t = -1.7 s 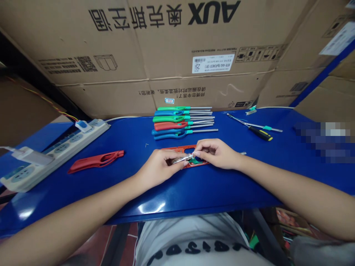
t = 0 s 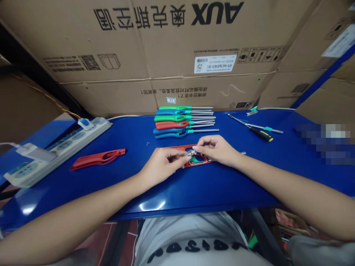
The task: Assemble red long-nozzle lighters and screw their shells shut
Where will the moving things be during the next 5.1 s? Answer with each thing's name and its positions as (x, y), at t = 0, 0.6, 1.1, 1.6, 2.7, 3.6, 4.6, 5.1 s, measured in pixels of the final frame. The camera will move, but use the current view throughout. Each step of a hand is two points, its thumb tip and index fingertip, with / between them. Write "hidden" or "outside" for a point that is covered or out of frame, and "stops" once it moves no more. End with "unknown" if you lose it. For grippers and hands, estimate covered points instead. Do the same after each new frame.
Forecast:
red lighter shell cover: (183, 148) (183, 148) (183, 148) (183, 148) (183, 148) (183, 148) (185, 148) (191, 140)
left hand: (191, 158)/(193, 157) (192, 158)/(194, 160) (191, 158)/(194, 159) (188, 158)/(186, 156) (183, 163)/(186, 163) (184, 164)/(183, 166) (184, 165)/(186, 164) (183, 155)/(187, 142)
right hand: (192, 150)/(198, 152) (192, 152)/(199, 153) (192, 149)/(198, 152) (194, 144)/(197, 150) (196, 161)/(190, 160) (198, 162)/(191, 163) (204, 147)/(197, 148) (202, 142)/(206, 144)

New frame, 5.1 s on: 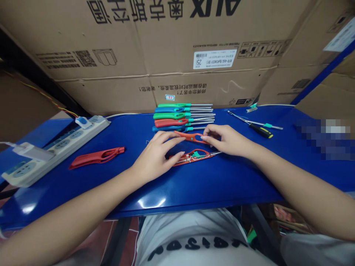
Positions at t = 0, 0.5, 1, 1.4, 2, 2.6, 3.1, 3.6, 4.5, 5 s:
red lighter shell cover: (190, 137) (182, 128) (187, 136) (189, 141) (190, 142) (190, 142) (190, 143) (189, 150) (190, 156) (190, 156)
left hand: (183, 153)/(187, 140) (178, 141)/(178, 139) (182, 145)/(180, 153) (185, 150)/(181, 156) (185, 151)/(182, 156) (185, 151)/(182, 157) (185, 151)/(183, 156) (185, 156)/(186, 150) (184, 165)/(185, 157) (185, 165)/(186, 156)
right hand: (201, 139)/(206, 141) (201, 136)/(206, 139) (203, 159)/(201, 156) (201, 159)/(201, 156) (202, 163)/(201, 157) (202, 157)/(199, 156) (202, 156)/(199, 156) (208, 151)/(208, 149) (210, 155)/(211, 153) (211, 154)/(211, 152)

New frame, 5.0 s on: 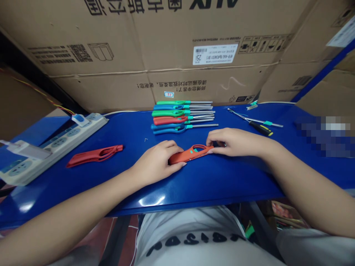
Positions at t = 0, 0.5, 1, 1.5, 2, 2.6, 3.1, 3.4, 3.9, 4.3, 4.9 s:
red lighter shell cover: (189, 154) (189, 154) (189, 154) (189, 151) (189, 154) (188, 150) (184, 152) (184, 141) (185, 143) (187, 147) (186, 149)
left hand: (184, 164)/(185, 154) (183, 164)/(185, 155) (183, 163)/(180, 157) (183, 157)/(181, 152) (185, 163)/(185, 151) (187, 158)/(186, 153) (187, 157)/(186, 151) (182, 147)/(183, 146) (184, 150)/(183, 144) (187, 156)/(184, 147) (187, 157)/(184, 149)
right hand: (211, 152)/(210, 150) (211, 155)/(213, 154) (212, 154)/(213, 153) (208, 154)/(211, 152) (208, 159)/(211, 153) (206, 151)/(208, 148) (199, 154)/(199, 154) (201, 155)/(198, 153) (202, 158)/(195, 155) stops

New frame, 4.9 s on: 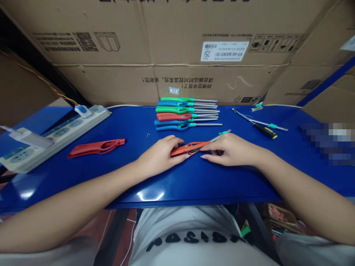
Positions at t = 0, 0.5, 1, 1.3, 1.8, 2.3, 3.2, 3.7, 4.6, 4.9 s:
red long-nozzle lighter body: (193, 151) (193, 150) (195, 148) (196, 149) (196, 148) (196, 151) (197, 147) (194, 158) (191, 139) (194, 147)
red lighter shell cover: (189, 147) (189, 146) (189, 145) (188, 147) (188, 149) (189, 150) (191, 146) (189, 157) (185, 140) (188, 148)
left hand: (190, 155)/(187, 146) (190, 155)/(187, 146) (189, 153)/(187, 144) (188, 157)/(186, 147) (185, 158)/(182, 151) (182, 157)/(184, 150) (185, 153)/(180, 152) (190, 165)/(191, 154) (181, 147)/(181, 138) (186, 154)/(187, 147)
right hand: (205, 158)/(197, 153) (205, 158)/(199, 155) (207, 144)/(203, 138) (208, 143)/(204, 140) (210, 148)/(207, 145) (211, 154)/(210, 150) (208, 150)/(210, 148) (200, 155)/(200, 155) (217, 135)/(214, 134) (203, 147)/(200, 142)

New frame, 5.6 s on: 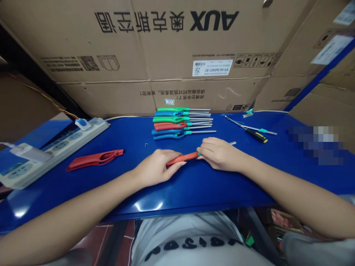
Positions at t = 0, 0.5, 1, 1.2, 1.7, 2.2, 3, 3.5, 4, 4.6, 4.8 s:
red long-nozzle lighter body: (190, 157) (187, 154) (191, 154) (193, 156) (196, 156) (197, 160) (201, 157) stops
red lighter shell cover: (184, 157) (180, 154) (182, 154) (183, 155) (187, 156) (190, 160) (193, 159) stops
black and yellow screwdriver: (254, 134) (254, 134) (254, 135) (255, 135) (255, 98) (151, 137) (207, 115) (205, 120) (205, 123) (208, 121) (208, 122)
left hand: (185, 163)/(185, 163) (184, 160)/(184, 154) (173, 159)/(173, 152) (170, 162)/(173, 153) (175, 162)/(179, 155) (182, 168)/(186, 161) (181, 147)/(184, 146) (175, 136)/(179, 141) (178, 141)/(177, 144) (179, 144)/(179, 146) (179, 144)/(179, 145)
right hand: (199, 157)/(199, 156) (196, 155)/(196, 155) (229, 130)/(236, 124) (244, 132)/(255, 129) (251, 90)/(256, 98) (165, 139)/(165, 133) (225, 104)/(218, 109) (220, 108)/(215, 114) (218, 108)/(213, 114) (223, 106)/(217, 113) (224, 106)/(218, 113)

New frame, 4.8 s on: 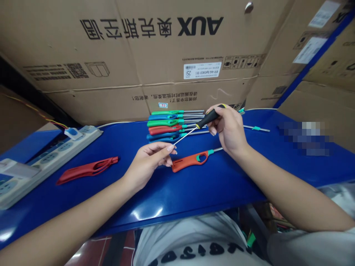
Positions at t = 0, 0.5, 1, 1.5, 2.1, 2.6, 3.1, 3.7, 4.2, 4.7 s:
red long-nozzle lighter body: (198, 159) (198, 159) (198, 159) (198, 159) (195, 163) (196, 170) (196, 170) (194, 171) (195, 171) (204, 168)
red lighter shell cover: (190, 161) (190, 161) (190, 161) (190, 161) (189, 165) (192, 172) (192, 171) (191, 172) (191, 172) (198, 170)
black and yellow screwdriver: (201, 124) (202, 124) (200, 125) (193, 140) (193, 136) (191, 144) (192, 146) (190, 149) (182, 147) (189, 142)
left hand: (174, 147)/(175, 149) (174, 148)/(176, 148) (178, 151)/(177, 152) (188, 171)/(186, 172) (184, 175)/(187, 163) (194, 182)/(194, 169) (193, 183)/(195, 168) (193, 182)/(193, 170) (193, 182)/(192, 173) (194, 185)/(195, 170)
right hand: (216, 107)/(210, 114) (216, 106)/(211, 114) (213, 105)/(209, 113) (192, 140)/(185, 120) (188, 142)/(193, 116) (184, 151)/(189, 126) (186, 152)/(191, 127) (184, 158)/(187, 132) (182, 157)/(174, 129) (184, 149)/(178, 125)

